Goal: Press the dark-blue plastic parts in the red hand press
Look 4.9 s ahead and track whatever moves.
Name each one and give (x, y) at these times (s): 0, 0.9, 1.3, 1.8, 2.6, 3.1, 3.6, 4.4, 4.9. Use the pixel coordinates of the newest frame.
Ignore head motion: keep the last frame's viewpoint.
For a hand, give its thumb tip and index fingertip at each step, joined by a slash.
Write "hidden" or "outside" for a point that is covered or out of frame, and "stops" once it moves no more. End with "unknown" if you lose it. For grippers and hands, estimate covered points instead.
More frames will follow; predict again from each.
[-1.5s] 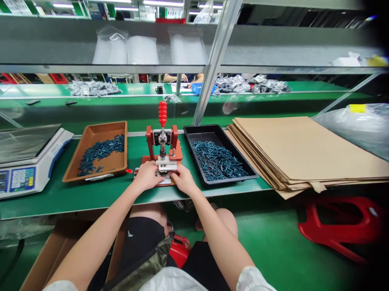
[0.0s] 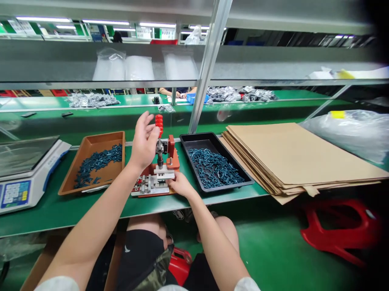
small red-tipped clamp lever: hidden hidden (140, 181) (127, 185) stops
dark-blue plastic clip: hidden hidden hidden hidden hidden hidden hidden (106, 172) (153, 178)
thin dark-blue plastic part: hidden hidden hidden hidden hidden hidden hidden (204, 169) (177, 184)
left hand: (156, 133)/(152, 118) (156, 128)/(155, 117) (140, 178)/(143, 175) (131, 187)/(131, 181) (114, 241)/(118, 240) (99, 192)/(102, 195) (101, 175)/(99, 176) (105, 175)/(104, 171) (154, 179)/(156, 178)
right hand: (167, 181)/(163, 177) (169, 179)/(163, 174) (167, 179)/(160, 174) (162, 181)/(158, 176) (154, 230)/(152, 222) (200, 171)/(199, 172) (201, 172)/(198, 172) (202, 168)/(202, 171) (180, 185)/(178, 184)

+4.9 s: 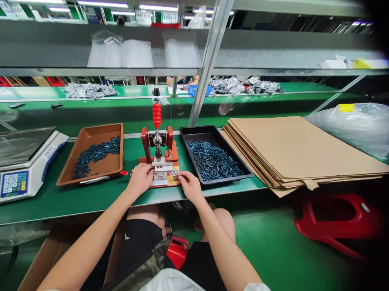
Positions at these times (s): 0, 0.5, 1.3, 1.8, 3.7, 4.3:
red ribbed press handle: (157, 115) (157, 115) (157, 115) (157, 115) (159, 141) (158, 107)
left hand: (153, 170)/(155, 169) (155, 172)/(156, 175) (159, 176)/(158, 174) (159, 178)/(158, 174) (177, 154)/(170, 131) (166, 112)/(168, 99)
right hand: (179, 176)/(177, 176) (178, 177)/(176, 178) (170, 174)/(169, 173) (162, 173)/(158, 170) (166, 172)/(160, 166) (168, 171)/(162, 168)

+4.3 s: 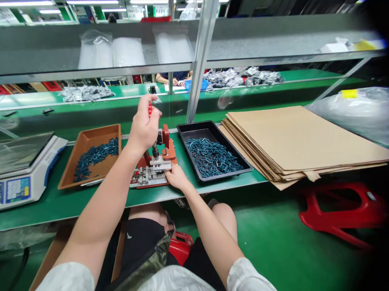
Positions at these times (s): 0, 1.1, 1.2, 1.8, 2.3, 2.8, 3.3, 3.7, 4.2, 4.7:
dark-blue plastic clip: hidden hidden hidden hidden hidden hidden (113, 166) (151, 169) hidden hidden
thin dark-blue plastic part: hidden hidden hidden hidden hidden (193, 157) (171, 174) (173, 174) (170, 172) hidden
left hand: (158, 113)/(159, 100) (133, 180)/(125, 172) (135, 186)/(125, 177) (100, 247)/(100, 249) (89, 174)/(84, 181) (94, 168)/(85, 172) (116, 167)/(113, 160) (152, 172)/(154, 174) (157, 174)/(158, 173) (159, 179)/(159, 173)
right hand: (167, 171)/(161, 169) (167, 172)/(163, 169) (168, 174)/(164, 173) (196, 160)/(194, 158) (201, 162)/(199, 162) (195, 160)/(192, 156) (175, 176)/(170, 176) (175, 175)/(172, 175) (172, 173)/(170, 172) (161, 174)/(158, 169)

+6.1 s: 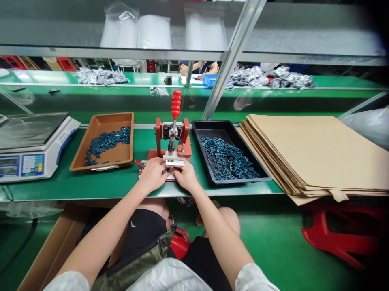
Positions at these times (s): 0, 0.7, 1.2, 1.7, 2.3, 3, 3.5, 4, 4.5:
red ribbed press handle: (176, 104) (176, 104) (176, 104) (180, 109) (179, 139) (177, 103) stops
small red-tipped clamp lever: (138, 162) (138, 162) hidden hidden hidden (148, 159) (139, 160) (135, 163) (135, 163)
left hand: (169, 172)/(169, 169) (166, 171)/(166, 166) (163, 154)/(161, 144) (193, 118)/(189, 93) (194, 148)/(195, 138) (157, 154)/(152, 141) (137, 155)/(145, 155) (150, 213)/(155, 204) (105, 219)/(104, 215)
right hand: (173, 168)/(168, 164) (173, 166)/(168, 162) (177, 164)/(172, 159) (176, 166)/(171, 161) (176, 166)/(172, 162) (178, 167)/(171, 162) (175, 164)/(171, 157) (153, 215)/(150, 214) (204, 168)/(199, 168)

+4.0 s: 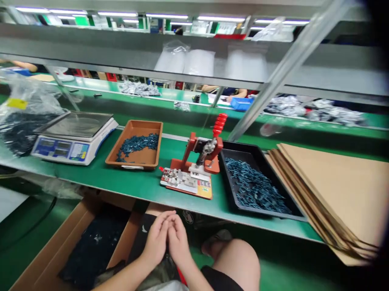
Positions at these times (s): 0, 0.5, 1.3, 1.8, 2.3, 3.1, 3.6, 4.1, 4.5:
thin dark-blue plastic part: hidden hidden hidden (210, 182) (208, 185) (201, 181) hidden hidden hidden
left hand: (166, 220)/(170, 212) (120, 215)/(118, 211) (134, 148)/(127, 151) (126, 146)/(125, 149) (183, 175)/(184, 175) (189, 184)/(188, 178) (189, 183)/(189, 178) (189, 183)/(189, 179) (181, 160)/(179, 149)
right hand: (168, 222)/(165, 221) (229, 187)/(222, 185) (239, 178)/(234, 174) (214, 186)/(210, 184) (211, 187)/(205, 183) (203, 182)/(201, 182) (194, 180)/(190, 178) stops

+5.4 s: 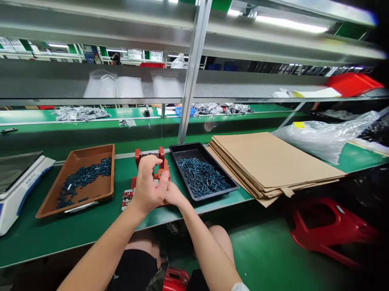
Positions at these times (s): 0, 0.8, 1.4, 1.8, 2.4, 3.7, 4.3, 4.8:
red ribbed press handle: (150, 167) (149, 140) stops
small red-tipped clamp lever: hidden (131, 194) (117, 196) stops
dark-blue plastic clip: hidden hidden hidden hidden hidden (138, 194) (148, 193) (149, 195)
left hand: (164, 174)/(163, 166) (138, 190)/(136, 182) (126, 229)/(123, 218) (78, 284)/(77, 285) (86, 188)/(88, 183) (140, 197)/(141, 194) (149, 192)/(150, 191) (152, 199)/(151, 192)
right hand: (158, 192)/(154, 188) (157, 194)/(154, 187) (151, 213)/(148, 214) (171, 203)/(164, 200) (194, 177)/(191, 178) (169, 193)/(171, 191) (167, 197)/(169, 198) (164, 194)/(161, 193)

